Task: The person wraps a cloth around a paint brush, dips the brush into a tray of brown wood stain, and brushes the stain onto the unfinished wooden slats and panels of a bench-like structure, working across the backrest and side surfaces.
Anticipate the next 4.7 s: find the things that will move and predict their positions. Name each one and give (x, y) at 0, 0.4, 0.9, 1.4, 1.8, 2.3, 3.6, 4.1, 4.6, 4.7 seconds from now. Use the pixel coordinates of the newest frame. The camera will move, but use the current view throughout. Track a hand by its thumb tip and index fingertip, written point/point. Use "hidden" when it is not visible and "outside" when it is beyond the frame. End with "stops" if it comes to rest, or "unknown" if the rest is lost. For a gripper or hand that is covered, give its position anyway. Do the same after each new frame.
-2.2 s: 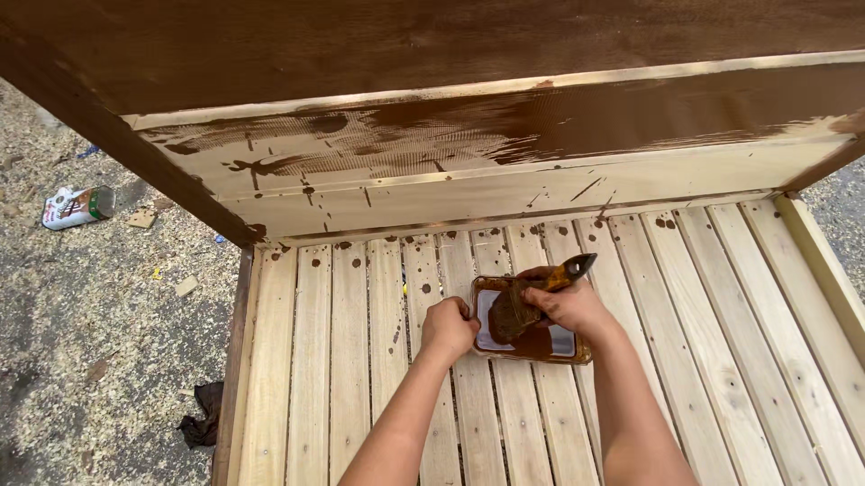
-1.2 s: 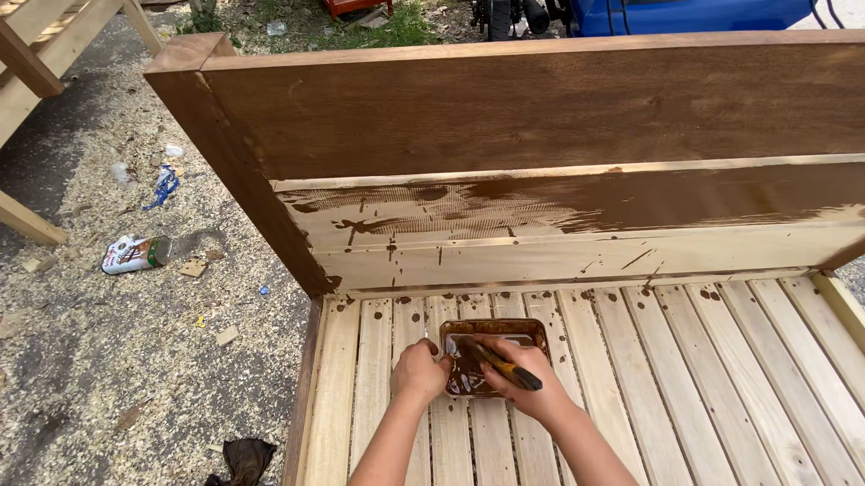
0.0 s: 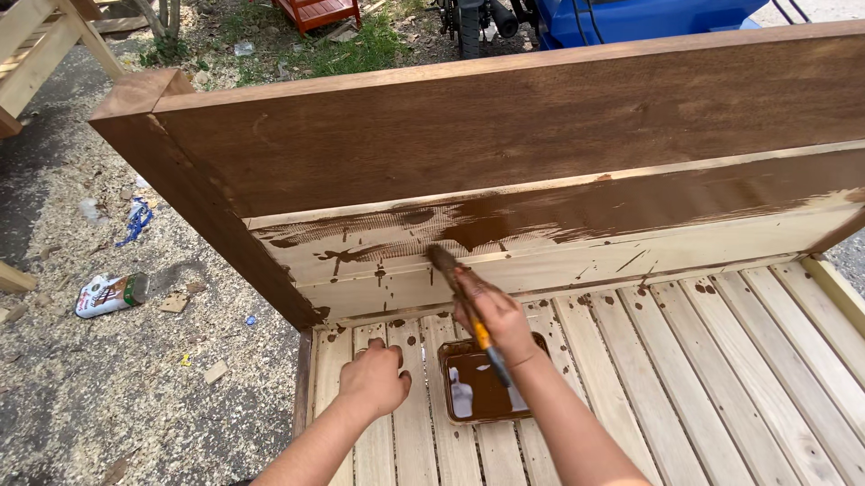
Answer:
paint brush with yellow and black handle: (469, 312) (549, 281) (594, 292) (567, 296) (512, 307) (634, 260) (762, 229) (562, 263) (605, 250) (510, 268)
left hand: (405, 379)/(395, 367) (418, 339)/(414, 325) (382, 327)/(376, 308) (405, 317)/(400, 298) (412, 312)/(407, 291) (407, 311)/(401, 292) (484, 286)/(478, 268) (432, 295)/(426, 276) (429, 292)/(422, 272) (428, 291)/(422, 269)
right hand: (453, 303)/(454, 269) (540, 267)/(570, 252) (582, 270)/(604, 250) (555, 282)/(572, 256) (504, 294)/(518, 271) (627, 243)/(656, 230) (749, 208)/(769, 197) (565, 245)/(560, 208) (581, 228)/(567, 199) (506, 250)/(480, 225)

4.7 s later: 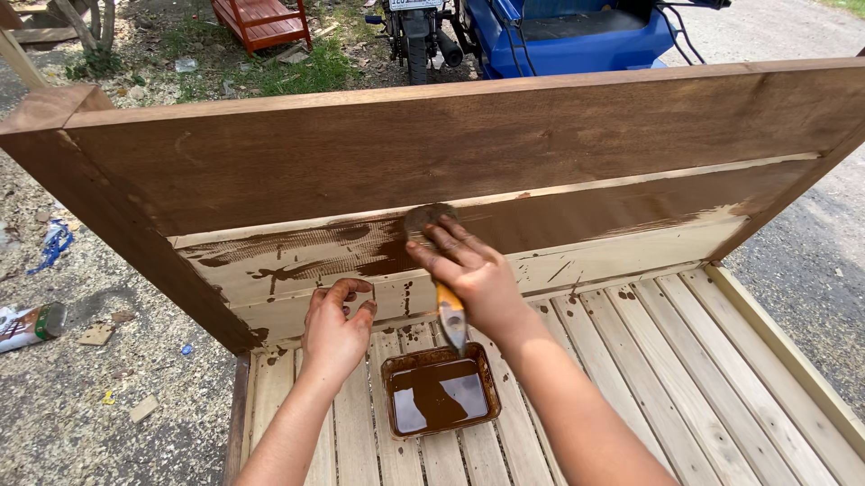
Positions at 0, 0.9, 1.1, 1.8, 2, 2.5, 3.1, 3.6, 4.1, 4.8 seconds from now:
paint brush with yellow and black handle: (443, 281) (534, 267) (422, 295) (509, 289) (544, 278) (338, 320) (297, 312) (410, 290) (453, 377) (393, 350)
left hand: (369, 307)/(364, 286) (340, 326)/(337, 308) (350, 319)/(347, 301) (345, 319)/(341, 302) (321, 326)/(316, 308) (253, 344)/(255, 318) (268, 355)/(270, 333) (251, 338)/(250, 315) (298, 396)/(300, 368) (286, 368)/(288, 336)
right hand: (440, 264)/(413, 241) (514, 242)/(533, 218) (425, 268)/(427, 241) (497, 269)/(511, 248) (537, 261)/(559, 243) (325, 307)/(310, 281) (299, 285)/(301, 258) (385, 269)/(396, 241) (437, 384)/(441, 357) (378, 333)/(364, 311)

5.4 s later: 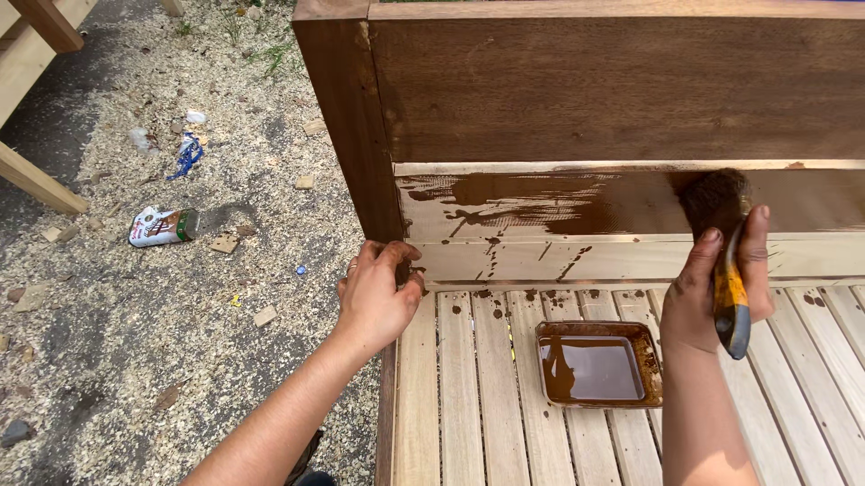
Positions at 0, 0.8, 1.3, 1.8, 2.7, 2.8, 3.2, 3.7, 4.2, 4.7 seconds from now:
paint brush with yellow and black handle: (726, 259) (508, 267) (474, 255) (465, 239) (477, 253) (495, 251) (491, 249) (478, 265) (435, 277) (463, 291)
left hand: (414, 281)/(411, 256) (407, 280)/(401, 257) (382, 280)/(376, 259) (386, 280)/(381, 258) (380, 282)/(377, 260) (379, 281)/(376, 260) (381, 283)/(377, 260) (374, 283)/(371, 262) (385, 287)/(380, 264) (379, 295)/(376, 271)
right hand: (715, 232)/(751, 207) (491, 233)/(506, 205) (445, 231)/(449, 204) (436, 221)/(441, 189) (445, 228)/(446, 201) (461, 216)/(463, 190) (461, 218)/(462, 190) (452, 246)/(449, 221) (425, 264)/(416, 238) (448, 270)/(433, 250)

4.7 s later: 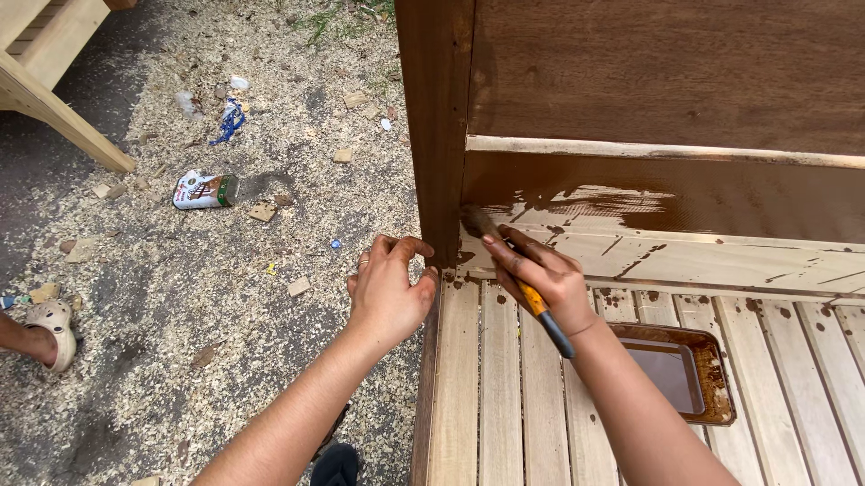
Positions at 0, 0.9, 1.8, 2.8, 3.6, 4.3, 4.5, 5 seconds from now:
paint brush with yellow and black handle: (519, 283) (515, 288) (536, 301) (656, 287) (591, 285) (721, 290) (563, 280) (581, 280)
left hand: (425, 280)/(423, 254) (415, 284)/(412, 262) (432, 293)/(428, 273) (454, 307)/(454, 282) (467, 295)/(461, 272) (461, 297)/(457, 274) (457, 301)/(453, 277) (446, 300)/(444, 278)
right hand: (502, 260)/(492, 237) (510, 259)/(523, 237) (527, 286)/(535, 261) (633, 258)/(663, 224) (591, 256)/(613, 220) (720, 254)/(770, 226) (555, 247)/(579, 215) (577, 247)/(604, 210)

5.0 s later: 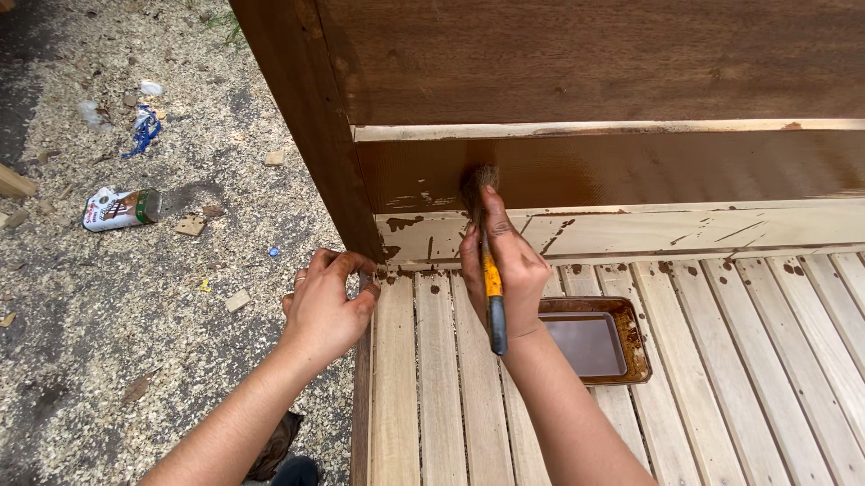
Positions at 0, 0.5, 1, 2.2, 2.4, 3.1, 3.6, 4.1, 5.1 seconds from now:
paint brush with yellow and black handle: (488, 258) (423, 271) (410, 281) (387, 276) (452, 258) (393, 275) (447, 253) (446, 248) outside
left hand: (370, 293)/(369, 271) (366, 283)/(362, 262) (356, 288)/(353, 263) (338, 292)/(333, 270) (333, 291)/(329, 270) (345, 289)/(342, 266) (347, 285)/(343, 264) (381, 285)/(378, 260) (750, 277)/(736, 255)
right hand: (483, 226)/(500, 187) (425, 247)/(419, 210) (402, 258)/(397, 226) (384, 252)/(377, 222) (438, 227)/(435, 193) (396, 258)/(373, 224) (429, 232)/(423, 194) (428, 231)/(412, 195) outside

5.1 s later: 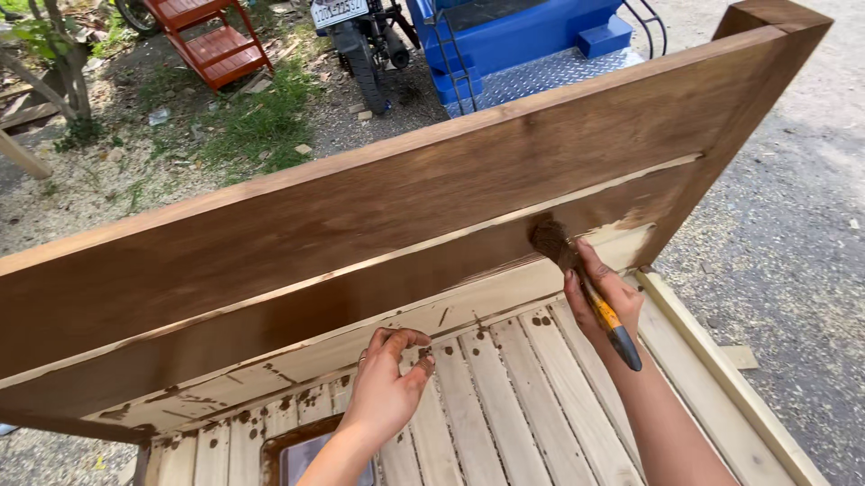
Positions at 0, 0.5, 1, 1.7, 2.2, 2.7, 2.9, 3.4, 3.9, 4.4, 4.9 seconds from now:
paint brush with yellow and black handle: (588, 289) (663, 252) (732, 239) (585, 314) (593, 327) (621, 311) (694, 282) (705, 282) (708, 272) (668, 280) (688, 270)
left hand: (429, 361)/(425, 339) (526, 325)/(522, 311) (566, 317)/(561, 305) (540, 302)/(538, 292) (531, 309)/(525, 293) (537, 321)/(530, 304) (537, 326)/(531, 310) (526, 329)/(521, 315) (505, 335)/(500, 320) (525, 337)/(520, 323) (524, 343)/(519, 328)
right hand: (572, 270)/(584, 240) (649, 231)/(680, 211) (711, 205)/(744, 185) (567, 285)/(581, 261) (577, 297)/(596, 274) (606, 283)/(626, 266) (665, 261)/(692, 252) (683, 260)/(698, 271) (684, 247)/(707, 255) (646, 252)/(673, 251) (658, 248)/(683, 232)

